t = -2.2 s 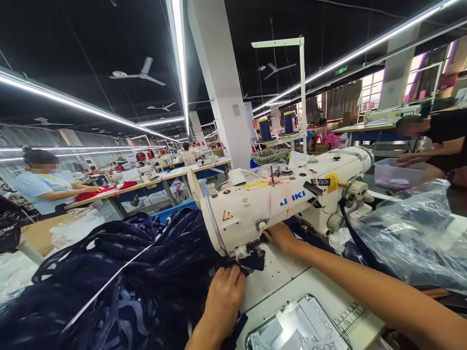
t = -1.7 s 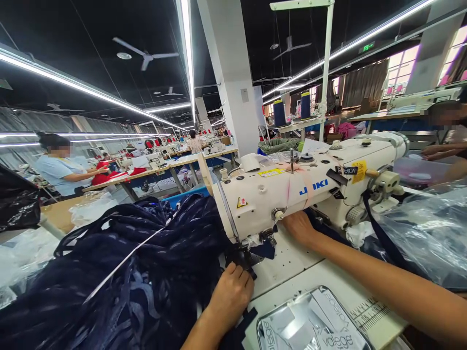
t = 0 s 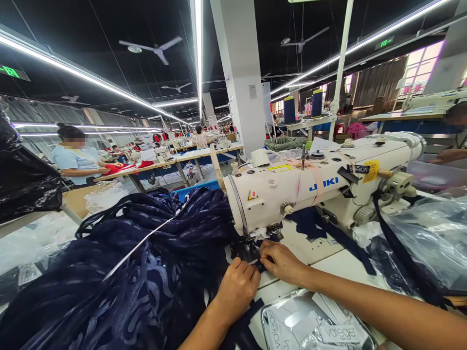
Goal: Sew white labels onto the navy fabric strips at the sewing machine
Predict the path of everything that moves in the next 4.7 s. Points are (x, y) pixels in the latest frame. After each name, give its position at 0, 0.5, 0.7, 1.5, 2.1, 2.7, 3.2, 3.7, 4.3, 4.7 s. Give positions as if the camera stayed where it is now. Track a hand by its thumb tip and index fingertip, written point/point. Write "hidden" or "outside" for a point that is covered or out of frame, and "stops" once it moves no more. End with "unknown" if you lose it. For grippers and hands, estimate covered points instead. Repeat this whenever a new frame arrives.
navy fabric strip: (258, 265) (258, 265) (256, 267) (253, 251) (253, 249) (258, 249) (253, 251) stops
left hand: (253, 272)/(256, 276) (254, 272)/(254, 280) (251, 274)/(250, 284) (256, 265)/(261, 273) (255, 260)/(262, 267) (253, 261)/(263, 261) (240, 272)/(259, 259) (242, 273)/(256, 258) (241, 260)/(248, 253) (242, 255)/(245, 248)
right hand: (264, 258)/(265, 268) (265, 270)/(261, 276) (268, 275)/(266, 281) (271, 255)/(257, 254) (270, 250)/(257, 250) (268, 250)/(258, 249) (265, 272)/(257, 257) (264, 273)/(255, 255) (263, 257)/(256, 245) (271, 270)/(265, 256)

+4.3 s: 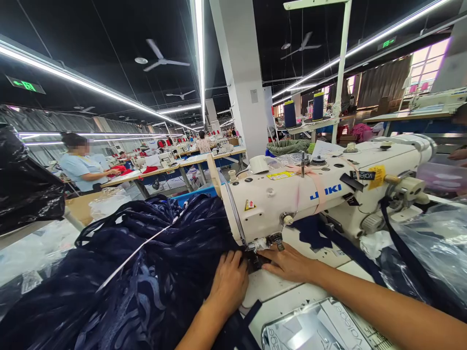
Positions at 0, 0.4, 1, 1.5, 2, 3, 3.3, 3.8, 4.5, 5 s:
navy fabric strip: (253, 262) (255, 261) (256, 261) (255, 261) (261, 257) (262, 250) (269, 251) stops
navy fabric strip: hidden hidden hidden hidden hidden (251, 307) (263, 268) (254, 276) (249, 275) (245, 273)
white label: hidden hidden hidden hidden hidden hidden hidden hidden (285, 307) (251, 281)
left hand: (241, 271)/(248, 264) (243, 265)/(245, 258) (242, 264)/(247, 256) (243, 260)/(247, 259) (239, 260)/(244, 256) (240, 305)/(246, 314) (256, 264)/(264, 263) (261, 276)/(259, 284) (255, 275)/(252, 284) (253, 272)/(254, 284)
right hand: (264, 268)/(257, 254) (272, 282)/(266, 266) (277, 271)/(273, 275) (271, 273)/(269, 277) (277, 258)/(272, 263) (280, 256)/(277, 257) (306, 293)/(311, 299) (321, 328)/(315, 335) (279, 290)/(279, 299) (254, 268)/(256, 273)

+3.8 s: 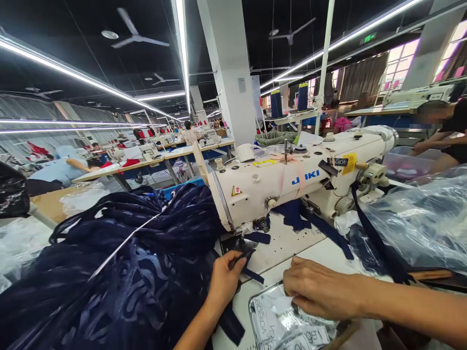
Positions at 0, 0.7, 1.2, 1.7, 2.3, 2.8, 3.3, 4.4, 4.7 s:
navy fabric strip: (242, 258) (236, 257) (233, 256) (234, 259) (231, 260) (237, 244) (242, 250) (241, 258) (242, 253)
white label: hidden (268, 280) (238, 262) (238, 259) (236, 261) hidden hidden hidden hidden
left hand: (248, 258)/(246, 265) (242, 257)/(239, 265) (240, 254)/(241, 265) (242, 259)/(241, 265) (240, 259)/(237, 264) (236, 255)/(241, 260) (238, 256)/(242, 265) (239, 265)/(240, 274) (238, 265)/(243, 262)
right hand: (298, 294)/(293, 300) (263, 267)/(263, 274) (241, 251)/(243, 255) (240, 252)/(241, 253) (263, 282)/(257, 289) (269, 287)/(272, 284) (295, 216)/(291, 220) (254, 253)/(251, 257) (252, 253)/(252, 261)

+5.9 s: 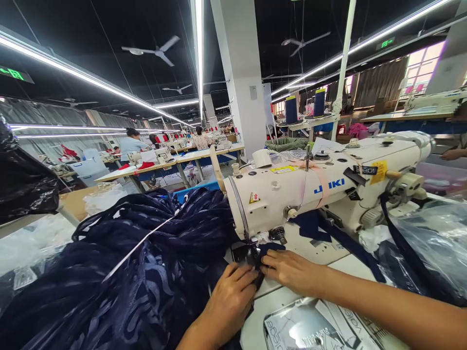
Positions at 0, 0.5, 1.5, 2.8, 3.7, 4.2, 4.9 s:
navy fabric strip: (258, 269) (259, 261) (257, 253) (256, 255) stops
left hand: (253, 288)/(260, 292) (257, 275)/(267, 279) (257, 267)/(265, 269) (252, 262)/(257, 267) (241, 281)/(259, 263) (238, 278)/(256, 259) (241, 262)/(242, 251)
right hand: (273, 275)/(265, 275) (274, 259)/(262, 259) (275, 253)/(259, 250) (270, 263)/(261, 267) (270, 264)/(259, 264) (267, 268)/(257, 258) (267, 261)/(264, 251)

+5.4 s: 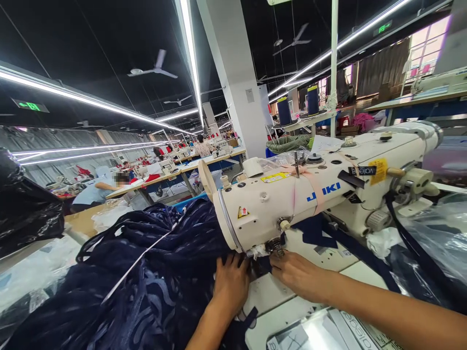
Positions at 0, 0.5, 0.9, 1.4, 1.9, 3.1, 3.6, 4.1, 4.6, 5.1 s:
navy fabric strip: (261, 263) (261, 266) (261, 267) (259, 265) (264, 261) (219, 265) (221, 274) (225, 272) (201, 276) (198, 286)
white label: hidden hidden hidden hidden hidden hidden hidden (235, 275) (208, 314) (198, 327)
small flat metal gauge: (320, 250) (320, 250) (320, 250) (320, 250) (320, 250) hidden hidden hidden (230, 285) (255, 279)
left hand: (243, 273)/(250, 259) (245, 273)/(250, 262) (246, 272)/(251, 261) (247, 265)/(250, 263) (243, 266)/(249, 258) (225, 271)/(224, 282) (226, 282)/(229, 297) (223, 286)/(228, 303) (200, 287)/(210, 295) (194, 300)/(211, 299)
right hand: (283, 273)/(280, 278) (281, 277)/(277, 284) (281, 279)/(276, 285) (276, 278)/(271, 282) (279, 261)/(277, 265) unknown

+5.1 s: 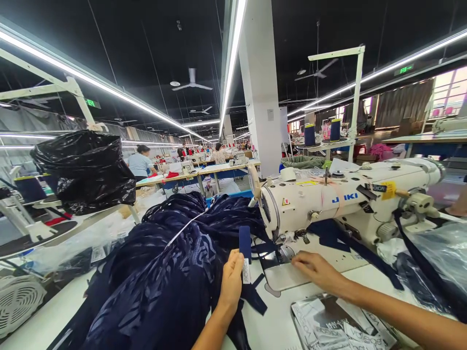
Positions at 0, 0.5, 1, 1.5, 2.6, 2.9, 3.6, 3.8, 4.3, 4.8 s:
navy fabric strip: (245, 247) (257, 252) (259, 290) (279, 284) (274, 291) (274, 292) (275, 291) (275, 291) (275, 292) (274, 280)
small flat metal gauge: (282, 256) (305, 254) (305, 254) (305, 254) (276, 267) (266, 273) (267, 274) (268, 272) (270, 271) (303, 261)
left hand: (245, 253)/(253, 259) (255, 266)/(260, 266) (243, 269)/(255, 257) (256, 268)/(265, 265) (258, 287)/(267, 285) (258, 288)/(267, 284) (261, 286)/(269, 282) (261, 286)/(269, 282) (260, 287)/(268, 283) (262, 281)/(266, 280)
right hand: (296, 261)/(294, 269) (259, 258)/(260, 267) (277, 294)/(263, 303) (289, 280)/(279, 288) (279, 274)/(278, 274) (271, 277)/(260, 275) (271, 278)/(266, 284) (275, 277)/(271, 286) (274, 274)/(268, 280) (305, 265)/(296, 262)

